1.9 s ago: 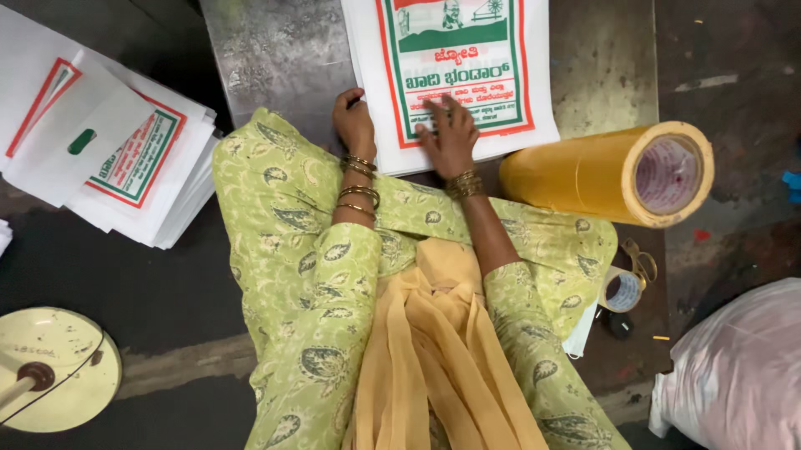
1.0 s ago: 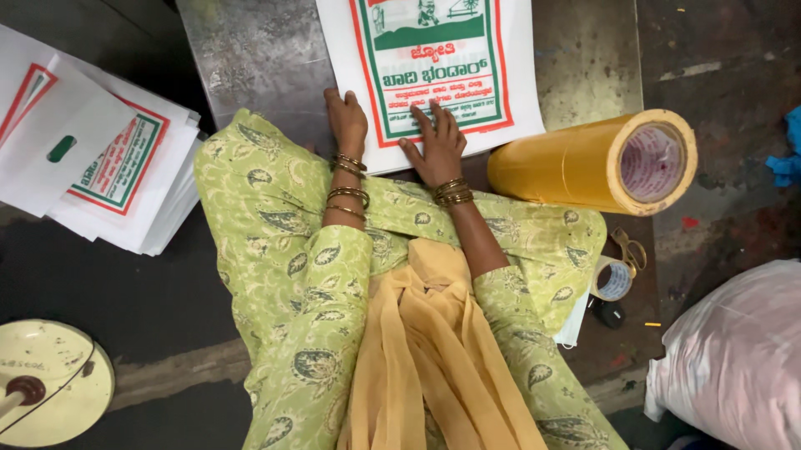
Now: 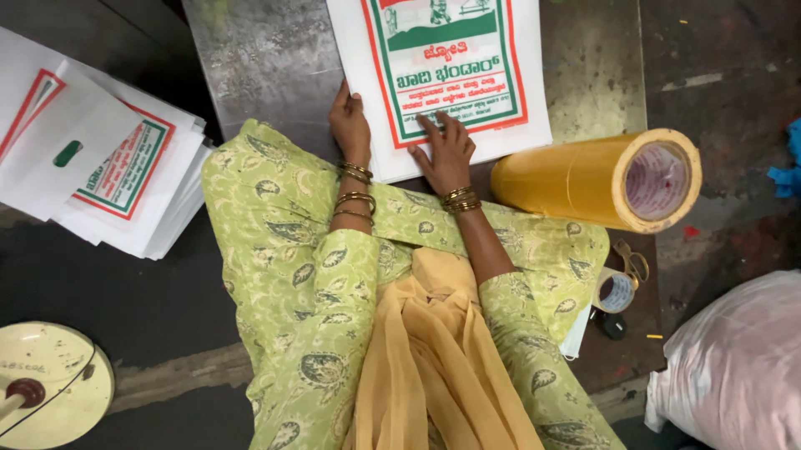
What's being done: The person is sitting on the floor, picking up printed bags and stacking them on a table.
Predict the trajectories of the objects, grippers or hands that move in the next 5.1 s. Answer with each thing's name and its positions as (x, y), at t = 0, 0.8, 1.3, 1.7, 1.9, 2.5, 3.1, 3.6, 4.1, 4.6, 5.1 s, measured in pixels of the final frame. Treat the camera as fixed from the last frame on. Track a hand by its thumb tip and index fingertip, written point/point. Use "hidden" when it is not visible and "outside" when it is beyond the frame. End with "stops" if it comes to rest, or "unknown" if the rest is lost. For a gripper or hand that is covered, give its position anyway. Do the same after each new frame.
left hand: (356, 95)/(350, 76) (354, 95)/(349, 73) (353, 94)/(348, 73) (355, 94)/(349, 73) (357, 93)/(344, 70) (369, 131)/(368, 139) (361, 113)/(362, 123) (361, 118)/(358, 124) (359, 114)/(359, 117) (357, 109)/(356, 117) (356, 106)/(355, 113)
right hand: (408, 148)/(420, 117) (409, 135)/(426, 100) (407, 129)/(424, 102) (403, 112)/(419, 76) (406, 140)/(418, 108) (405, 111)/(424, 77) (405, 137)/(419, 107) (407, 123)/(425, 89) (406, 128)/(427, 102) (406, 119)/(428, 89) (409, 125)/(426, 110)

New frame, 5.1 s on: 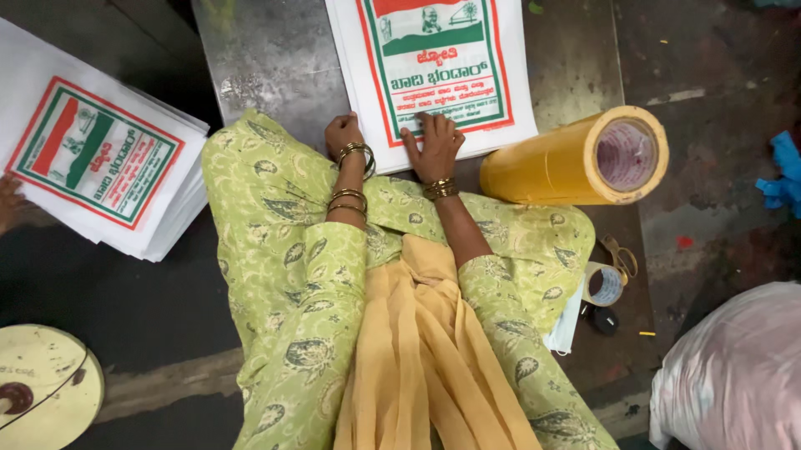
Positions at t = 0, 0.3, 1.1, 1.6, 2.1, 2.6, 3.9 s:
right hand: (403, 128)/(419, 114) (398, 133)/(413, 115) (394, 132)/(409, 109) (397, 125)/(413, 101) (391, 133)/(408, 108) (396, 127)/(413, 105) (387, 131)/(407, 95)

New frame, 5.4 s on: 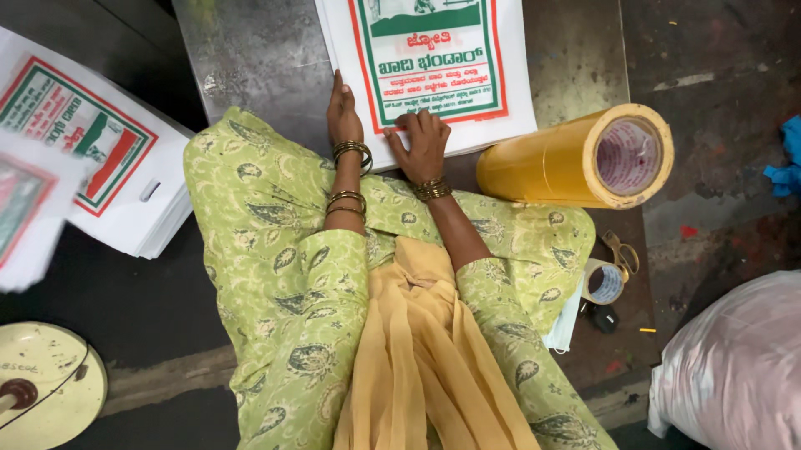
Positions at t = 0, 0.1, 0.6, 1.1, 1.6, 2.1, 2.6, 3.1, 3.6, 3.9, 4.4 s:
right hand: (385, 130)/(399, 124) (385, 130)/(398, 123) (384, 122)/(403, 86) (381, 131)/(395, 106) (387, 121)/(404, 88) (385, 130)/(397, 108) (388, 121)/(408, 87) (387, 125)/(405, 114) (384, 124)/(408, 87) (384, 125)/(404, 96) (390, 119)/(408, 99)

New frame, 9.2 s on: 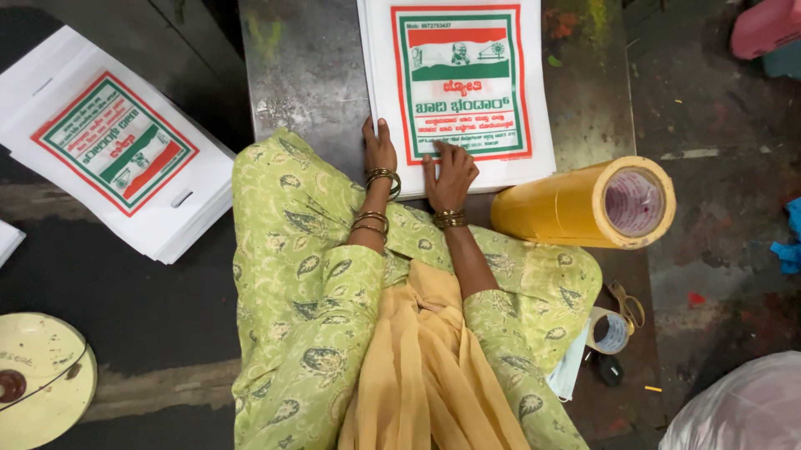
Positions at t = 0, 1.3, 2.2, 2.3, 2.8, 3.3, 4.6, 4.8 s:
right hand: (426, 156)/(437, 142) (428, 154)/(437, 144) (421, 155)/(432, 139) (421, 155)/(432, 140) (420, 142)/(443, 110) (423, 150)/(441, 128) (422, 145)/(435, 120) (421, 130)/(442, 98)

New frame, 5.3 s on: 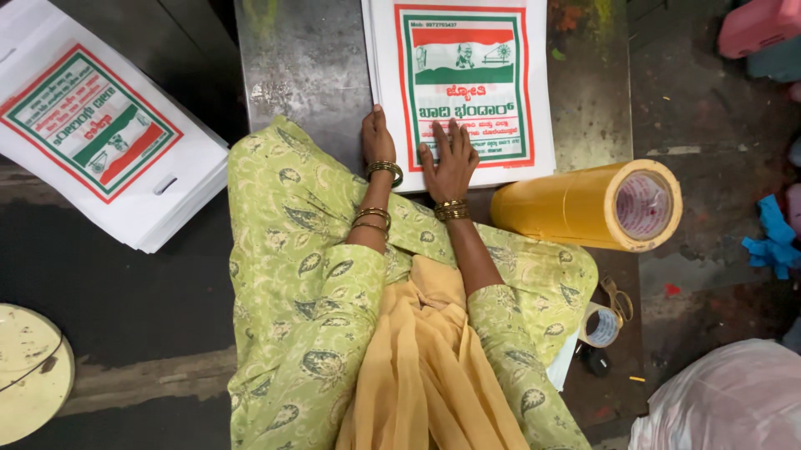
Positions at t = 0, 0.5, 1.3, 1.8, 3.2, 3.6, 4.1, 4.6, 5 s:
stack of white printed bags: (461, 84) (461, 84) (461, 84) (461, 84) hidden (460, 50) (480, 84) (153, 56) outside
left hand: (376, 106)/(380, 112) (369, 103)/(377, 107) (370, 104)/(377, 109) (361, 80)/(376, 87) unknown
right hand: (422, 146)/(437, 122) (422, 120)/(446, 88) (416, 136)/(447, 103) (416, 159)/(439, 125) (417, 130)/(438, 99) (437, 76)/(468, 39) (505, 132)/(533, 106) (468, 69)/(496, 39) (432, 159)/(452, 125)

